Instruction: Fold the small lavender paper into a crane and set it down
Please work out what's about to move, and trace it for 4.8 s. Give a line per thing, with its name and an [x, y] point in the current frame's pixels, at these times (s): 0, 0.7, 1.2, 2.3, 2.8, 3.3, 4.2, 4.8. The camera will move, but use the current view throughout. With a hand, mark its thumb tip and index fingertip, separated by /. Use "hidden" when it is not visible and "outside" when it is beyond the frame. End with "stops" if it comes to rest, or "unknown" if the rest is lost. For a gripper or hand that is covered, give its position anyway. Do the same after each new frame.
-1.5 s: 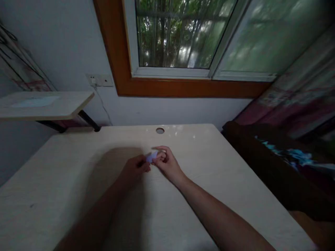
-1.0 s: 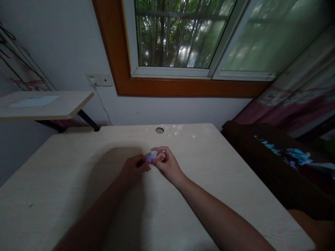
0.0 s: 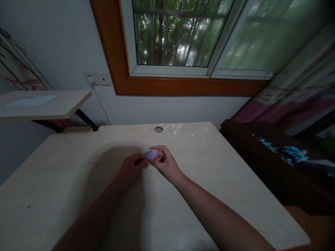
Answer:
small folded lavender paper: [151, 155] [151, 154] [150, 153] [150, 156] [149, 156] [150, 155] [148, 163] [146, 160]
left hand: [148, 160]/[146, 164] [148, 161]/[147, 165] [148, 160]/[147, 164] [150, 162]/[149, 168] [150, 162]/[150, 168] [151, 163]/[151, 168] [146, 161]/[144, 156] [144, 157]/[141, 155]
right hand: [151, 161]/[154, 149] [155, 158]/[159, 148] [153, 157]/[159, 145] [153, 157]/[160, 147] [153, 158]/[159, 147] [154, 156]/[159, 147] [151, 161]/[158, 155] [150, 162]/[153, 160]

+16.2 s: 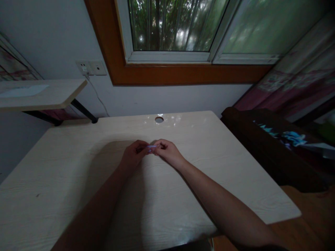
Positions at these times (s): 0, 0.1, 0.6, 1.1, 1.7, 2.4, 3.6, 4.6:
left hand: [150, 150]/[148, 147] [150, 149]/[147, 146] [150, 148]/[147, 143] [149, 148]/[148, 144] [149, 148]/[146, 144] [152, 150]/[151, 151] [150, 150]/[148, 153] [149, 148]/[148, 151]

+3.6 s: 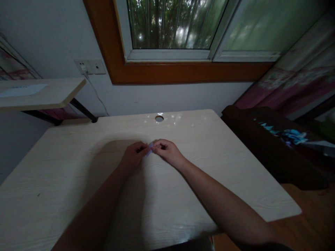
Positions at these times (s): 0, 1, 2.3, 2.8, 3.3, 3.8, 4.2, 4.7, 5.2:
small folded lavender paper: [150, 147] [150, 147] [154, 148] [152, 149] [152, 146] [153, 147] [156, 143] [154, 147] [153, 147]
right hand: [152, 148]/[153, 149] [153, 149]/[153, 150] [152, 150]/[152, 150] [156, 150]/[153, 149] [154, 147]/[152, 147] [154, 148]/[153, 151] [158, 143]/[157, 144] [154, 147]/[153, 148] [157, 145]/[155, 145]

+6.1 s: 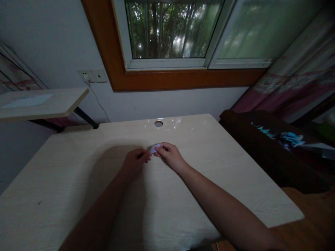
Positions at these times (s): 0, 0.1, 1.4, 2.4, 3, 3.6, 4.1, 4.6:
small folded lavender paper: [155, 149] [155, 148] [151, 151] [151, 154] [151, 155] [151, 148] [152, 152] [153, 154]
left hand: [150, 154]/[150, 159] [150, 154]/[150, 158] [149, 153]/[148, 157] [150, 154]/[149, 158] [150, 154]/[150, 158] [147, 149]/[147, 148] [146, 151]/[148, 150] [149, 154]/[150, 150]

